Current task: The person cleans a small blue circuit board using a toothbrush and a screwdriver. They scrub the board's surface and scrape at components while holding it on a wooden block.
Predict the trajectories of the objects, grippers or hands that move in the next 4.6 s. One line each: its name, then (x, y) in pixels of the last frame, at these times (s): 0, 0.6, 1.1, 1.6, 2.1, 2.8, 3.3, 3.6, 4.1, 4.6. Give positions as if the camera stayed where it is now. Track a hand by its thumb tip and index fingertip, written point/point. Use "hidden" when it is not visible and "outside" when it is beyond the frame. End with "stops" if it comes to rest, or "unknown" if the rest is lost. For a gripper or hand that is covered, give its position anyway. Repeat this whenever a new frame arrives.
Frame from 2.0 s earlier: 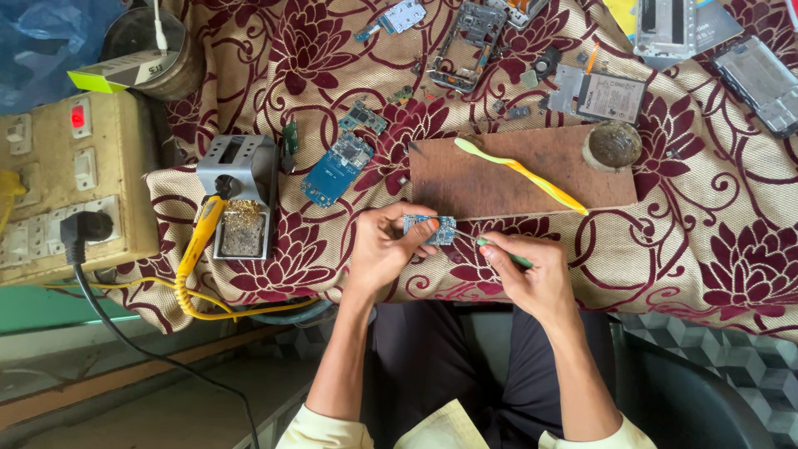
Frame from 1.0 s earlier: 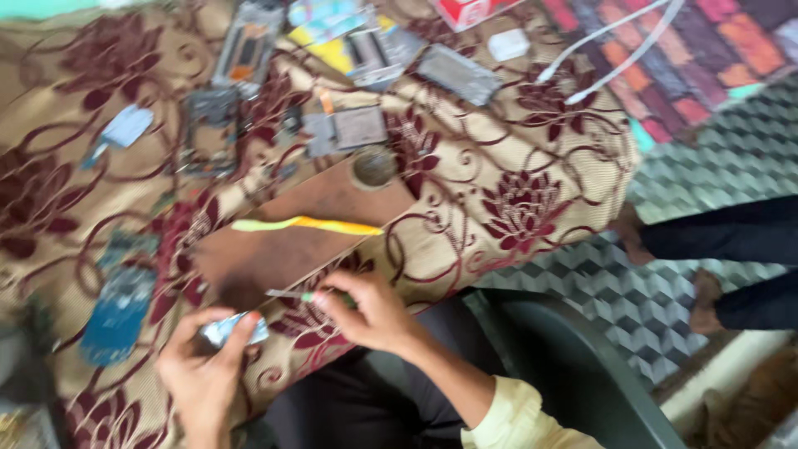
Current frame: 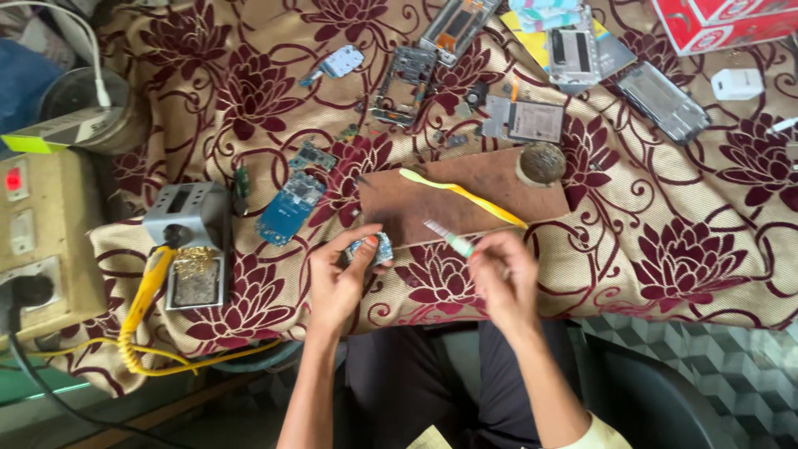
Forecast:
small blue circuit board: (370, 249) (371, 242) (389, 244) (391, 242) (388, 240) (391, 238) (388, 240) (384, 240) stops
yellow and green toothbrush: (464, 193) (465, 177) (463, 217) (437, 235) (439, 249) (442, 251) (437, 255) (436, 254) (435, 255) (441, 237)
small green-handled screwdriver: (459, 244) (456, 143) stops
left hand: (373, 241)/(381, 228) (383, 247)/(376, 223) (409, 257)/(387, 228) (414, 254)/(386, 224) (414, 252)/(384, 225) (413, 251)/(383, 227) (412, 253)/(388, 226) (415, 252)/(374, 228) (405, 246)/(374, 224) (392, 242)/(370, 218)
right hand: (476, 254)/(475, 246) (482, 204)/(485, 187) (467, 226)/(477, 220) (439, 243)/(449, 230) (443, 276)/(436, 245) (444, 286)/(438, 278) (437, 269)/(435, 262) (440, 271)/(436, 262) (439, 270)/(423, 256) (417, 259)/(428, 254)

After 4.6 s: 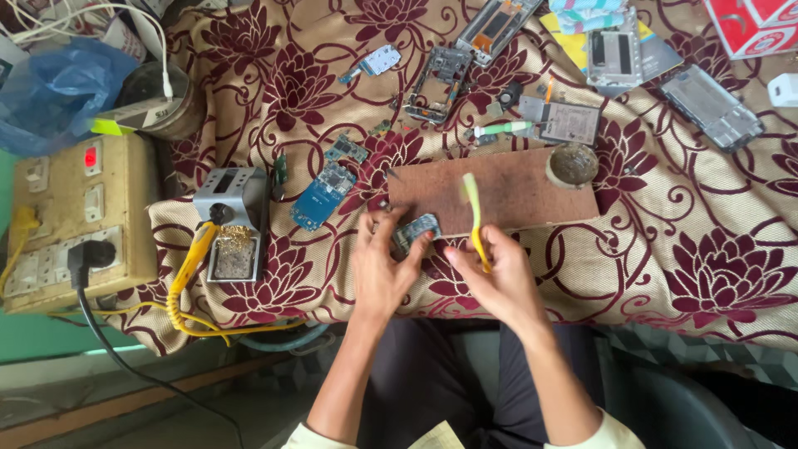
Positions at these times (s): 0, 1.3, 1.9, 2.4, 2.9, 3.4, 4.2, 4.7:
small blue circuit board: (416, 232) (429, 255) (426, 256) (428, 258) (427, 257) (426, 255) (399, 237) (393, 242)
yellow and green toothbrush: (476, 234) (467, 247) (466, 247) (466, 247) (465, 246) (469, 241) (439, 256) (437, 258)
left hand: (427, 232)/(407, 207) (419, 248)/(422, 245) (426, 253)/(425, 246) (422, 253)/(422, 246) (421, 259)/(424, 250) (433, 264)/(427, 249) (397, 232)/(400, 224) (397, 242)/(395, 227)
right hand: (450, 251)/(462, 248) (445, 259)/(445, 251) (446, 260)/(444, 253) (445, 262)/(444, 253) (445, 261)/(445, 252) (448, 258)/(448, 249) (442, 263)/(433, 246) (438, 267)/(432, 248)

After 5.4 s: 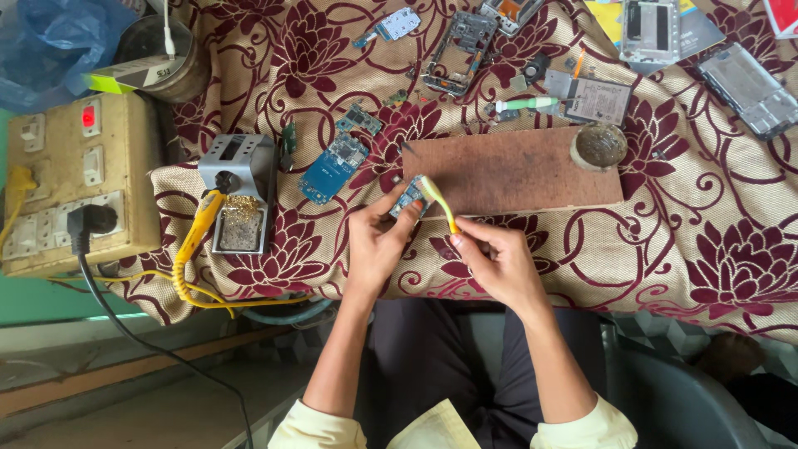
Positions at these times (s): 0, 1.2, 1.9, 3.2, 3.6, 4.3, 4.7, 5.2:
small blue circuit board: (410, 201) (432, 200) (431, 197) (444, 206) (446, 204) (433, 202) (439, 196) (437, 189)
yellow and green toothbrush: (455, 229) (462, 228) (468, 225) (493, 182) (473, 199) (481, 226) (678, 161) (697, 167)
left hand: (416, 206)/(412, 183) (445, 213)/(424, 179) (439, 212)/(436, 196) (451, 221)/(434, 196) (451, 219)/(434, 187) (451, 209)/(425, 183) (451, 209)/(442, 184) (445, 207)/(442, 194)
right hand: (456, 241)/(453, 217) (468, 248)/(464, 245) (469, 245)/(472, 242) (489, 191)/(493, 178) (479, 207)/(478, 188) (484, 235)/(473, 210) (655, 183)/(673, 157) (552, 93)/(532, 74)

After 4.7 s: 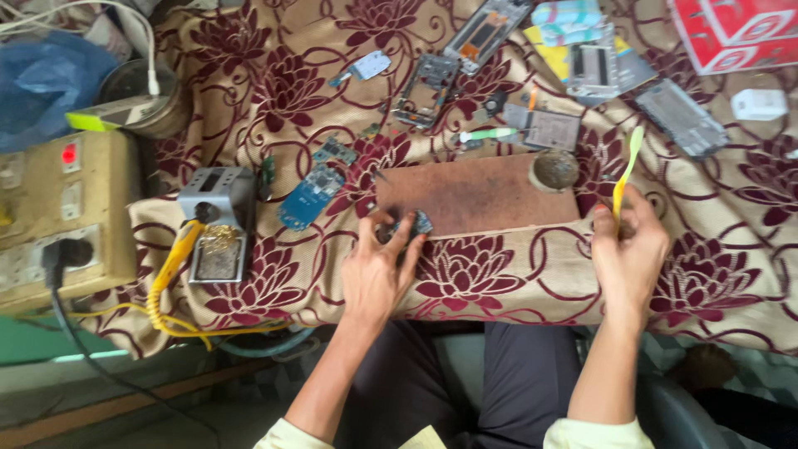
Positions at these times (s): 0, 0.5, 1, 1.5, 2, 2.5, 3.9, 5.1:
small blue circuit board: (409, 227) (407, 221) (407, 237) (412, 243) (414, 232) (425, 206) (432, 227) (432, 228)
yellow and green toothbrush: (618, 193) (634, 195) stops
small green-handled screwdriver: (495, 133) (484, 132) (463, 213) (460, 242) (474, 250) (473, 239) (446, 242) (447, 238)
left hand: (421, 239)/(411, 216) (415, 237)/(411, 225) (420, 263)/(373, 195) (416, 257)/(377, 201) (405, 235)/(398, 212) (431, 223)/(407, 192) (435, 243)/(425, 213) (439, 245)/(424, 214)
right hand: (602, 213)/(614, 190) (509, 135)/(491, 119) (476, 224)/(486, 221) (470, 247)/(464, 230) (485, 251)/(479, 242) (480, 245)/(478, 229) (434, 264)/(454, 234) (454, 243)/(461, 238)

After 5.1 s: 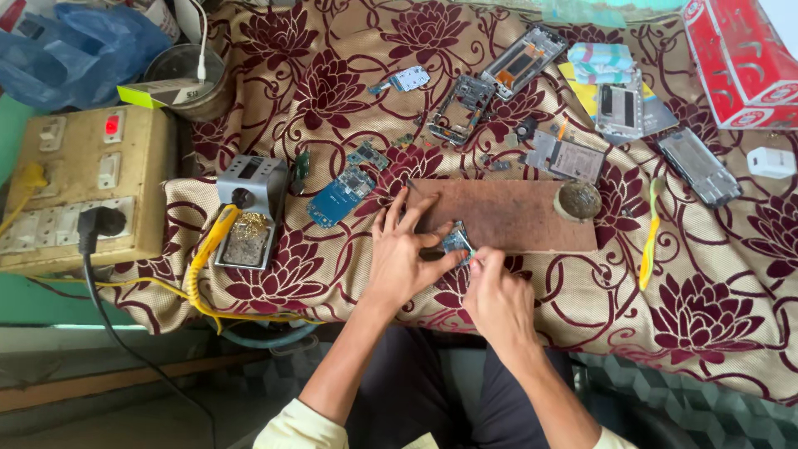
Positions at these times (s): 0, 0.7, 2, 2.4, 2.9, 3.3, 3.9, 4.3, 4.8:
small blue circuit board: (456, 242) (454, 245) (458, 251) (459, 249) (453, 254) (448, 260) (451, 249) stops
small green-handled screwdriver: (473, 253) (473, 257) (476, 255) (476, 256) (467, 257) (462, 260) (481, 253) (480, 270) (479, 274)
left hand: (462, 259)/(450, 227) (462, 269)/(452, 231) (446, 249)/(456, 245) (450, 247)/(457, 247) (442, 235)/(449, 251) (436, 242)/(447, 256) (432, 237)/(452, 246) (453, 252)/(451, 233) (450, 255)/(442, 238)
right hand: (475, 258)/(482, 255) (473, 261)/(484, 263) (478, 252)/(471, 267) (477, 252)/(474, 264) (468, 257)/(465, 269) (465, 257)/(464, 276) (487, 251)/(478, 279) (457, 267)/(461, 265) (456, 275)/(463, 278)

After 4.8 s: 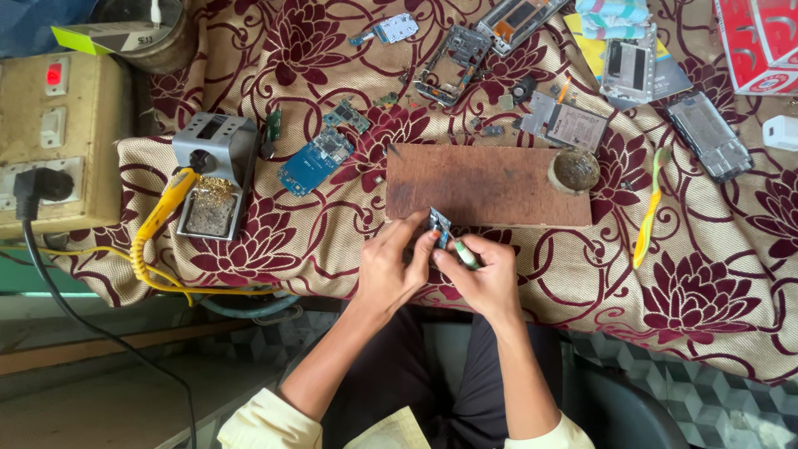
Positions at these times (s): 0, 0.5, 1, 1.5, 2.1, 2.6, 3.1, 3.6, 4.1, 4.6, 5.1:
small blue circuit board: (439, 228) (440, 229) (438, 236) (438, 244) (452, 249) (459, 260) (454, 253) (442, 245) (446, 241) (454, 241) (446, 222)
small green-handled screwdriver: (464, 252) (462, 252) (464, 253) (467, 254) (476, 247) (478, 251) (485, 247) (466, 257) (479, 243) (491, 235) (476, 231)
left hand: (433, 232)/(425, 213) (438, 233)/(429, 213) (430, 226)/(431, 222) (432, 228)/(439, 223) (431, 248)/(437, 237) (433, 273)/(442, 255) (433, 252)/(430, 246) (417, 243)/(416, 241) (428, 239)/(419, 208) (431, 238)/(415, 227) (429, 233)/(434, 219)
right hand: (439, 253)/(446, 256) (446, 252)/(447, 259) (442, 253)/(445, 261) (444, 253)/(449, 265) (460, 251)/(458, 258) (466, 266)/(467, 268) (461, 251)/(464, 250) (445, 246)/(451, 238) (458, 245)/(459, 237) (471, 237)/(472, 224) (465, 234)/(471, 214)

